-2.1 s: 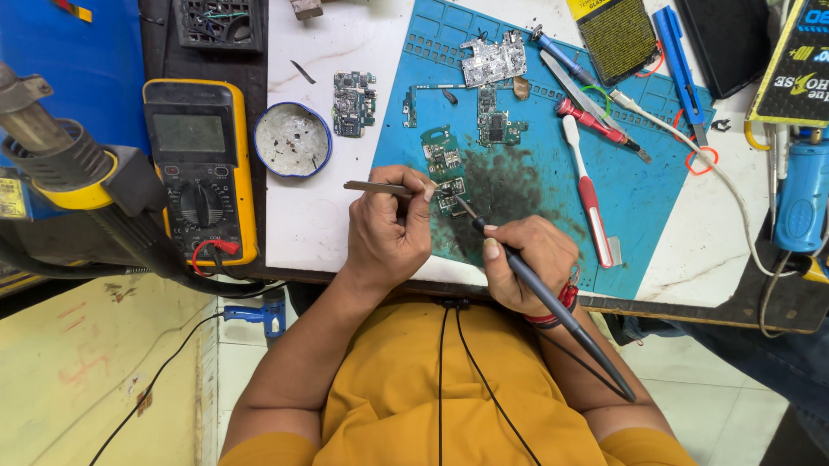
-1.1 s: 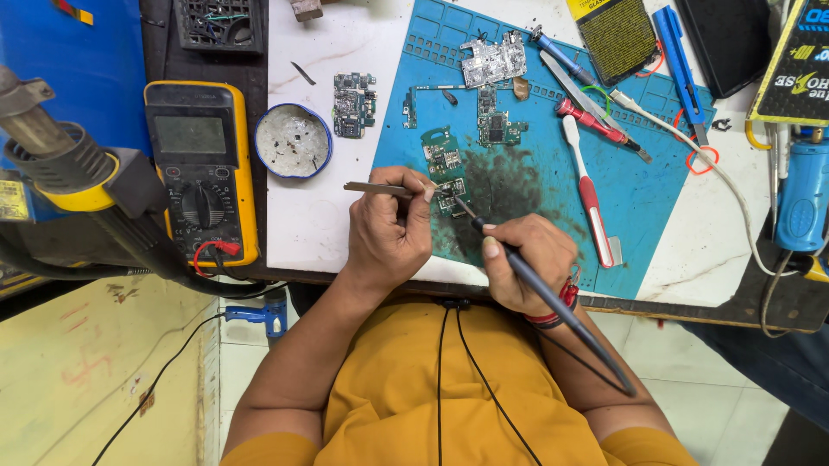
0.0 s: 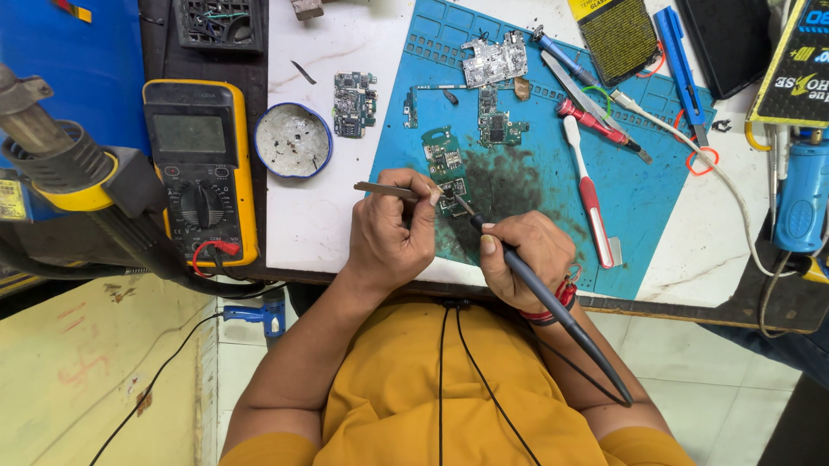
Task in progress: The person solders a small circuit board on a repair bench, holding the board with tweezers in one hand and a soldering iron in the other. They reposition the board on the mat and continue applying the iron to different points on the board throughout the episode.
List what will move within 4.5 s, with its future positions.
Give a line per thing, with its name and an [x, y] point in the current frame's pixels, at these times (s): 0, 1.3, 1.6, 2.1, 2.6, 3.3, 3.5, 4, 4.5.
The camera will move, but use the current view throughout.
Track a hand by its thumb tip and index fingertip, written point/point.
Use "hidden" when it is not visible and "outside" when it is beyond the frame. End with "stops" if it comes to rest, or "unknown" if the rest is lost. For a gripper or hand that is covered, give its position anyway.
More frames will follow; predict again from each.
soldering iron with dark blue handle: [530, 278] [528, 276] [528, 276] [536, 260] [537, 274] stops
right hand: [485, 231]/[495, 230] [484, 231]/[494, 230] [485, 230]/[496, 230] [492, 234]/[513, 219] [493, 233]/[501, 231] stops

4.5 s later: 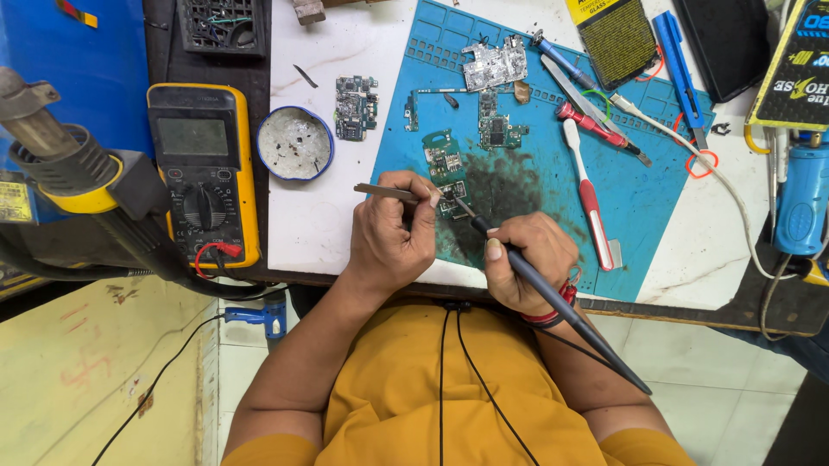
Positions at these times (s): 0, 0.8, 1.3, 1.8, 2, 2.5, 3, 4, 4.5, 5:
right hand: [492, 236]/[501, 234] [491, 234]/[499, 234] [492, 234]/[501, 236] [492, 235]/[503, 235] [491, 235]/[501, 235] [492, 236]/[502, 235] [499, 234]/[506, 234] [494, 231]/[501, 235] [493, 235]/[502, 236] [508, 233]/[513, 229]

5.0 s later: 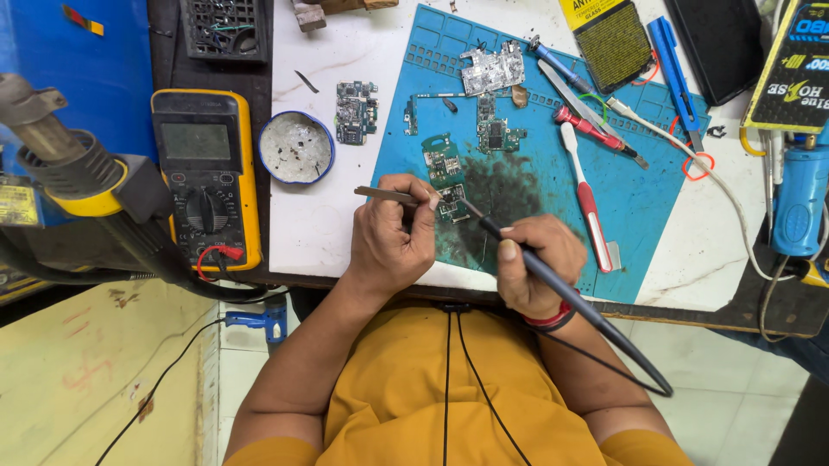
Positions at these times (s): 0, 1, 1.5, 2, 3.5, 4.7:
right hand: [507, 235]/[512, 232] [493, 221]/[502, 226] stops

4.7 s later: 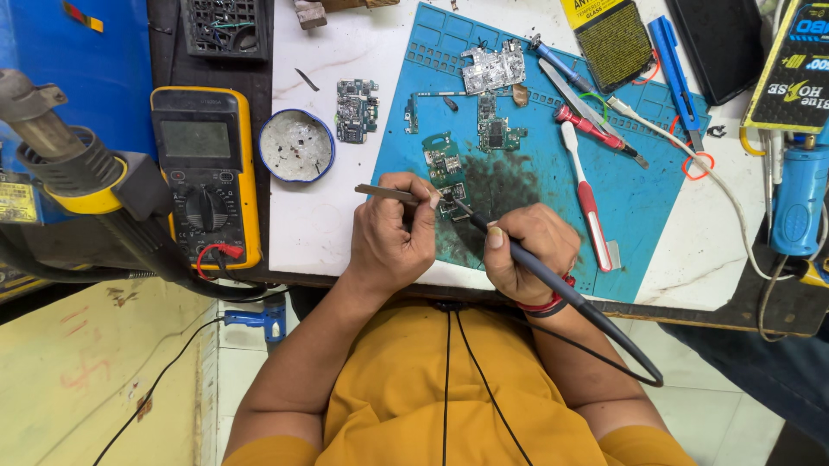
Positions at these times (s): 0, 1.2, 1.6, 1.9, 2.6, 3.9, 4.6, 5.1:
soldering iron with dark blue handle: [538, 268] [539, 267] [539, 268] [538, 267] [536, 268] [537, 268] [514, 235] [493, 229]
metal tweezers: [399, 194] [398, 194] [398, 194] [398, 195] [398, 195] [397, 195] [381, 183] [371, 174]
left hand: [433, 196]/[420, 192] [432, 195]/[419, 191] [433, 196]/[420, 192] [432, 196]/[419, 192] [433, 196]/[420, 192] [431, 196]/[418, 192] [418, 179]/[403, 172] [410, 170]/[393, 162]
right hand: [494, 221]/[501, 228] [493, 220]/[502, 227] [494, 220]/[503, 227] [492, 221]/[501, 227] [491, 220]/[502, 228] [494, 221]/[502, 228] [477, 197]/[489, 180] [466, 199]/[481, 165]

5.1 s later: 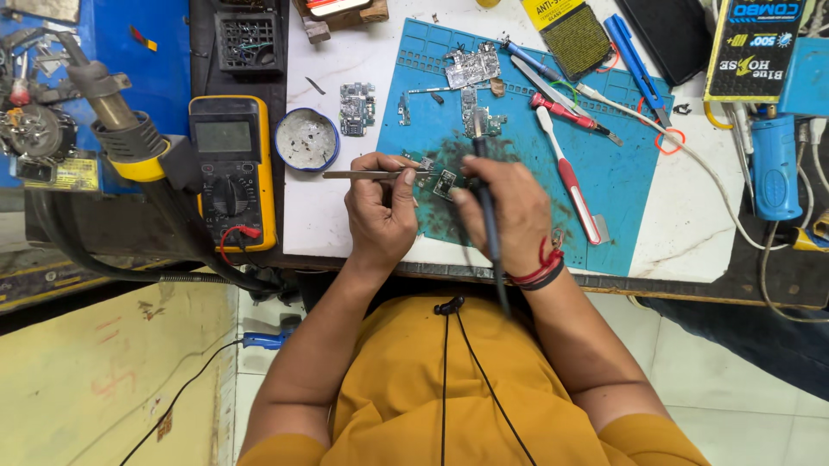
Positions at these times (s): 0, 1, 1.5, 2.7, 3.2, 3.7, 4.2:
soldering iron with dark blue handle: [488, 217] [560, 241] stops
metal tweezers: [376, 175] [412, 147] [433, 127] [438, 133] stops
left hand: [410, 170]/[395, 163] [439, 169]/[431, 155] [452, 151]/[448, 131] [452, 164]/[446, 144] stops
right hand: [462, 192]/[473, 158] [507, 211]/[514, 214] stops

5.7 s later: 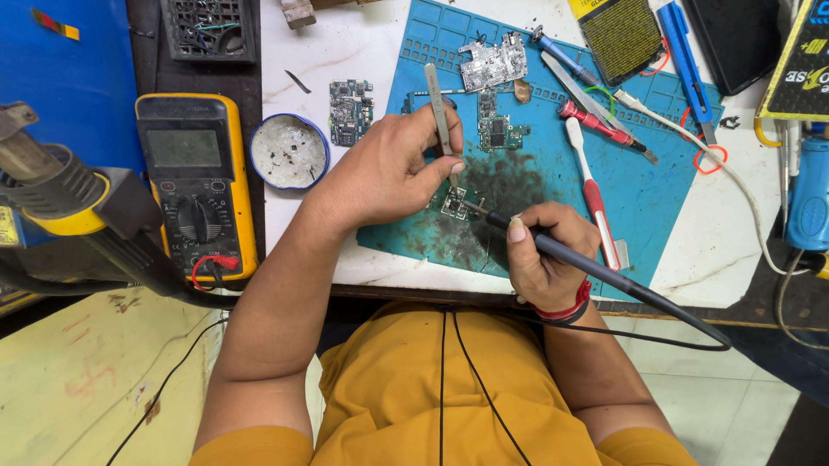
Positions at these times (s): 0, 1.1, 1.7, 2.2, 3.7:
right hand: [515, 220]/[523, 223] [513, 220]/[521, 227] [534, 221]/[540, 217] [524, 224]/[528, 222] [521, 222]/[525, 227]

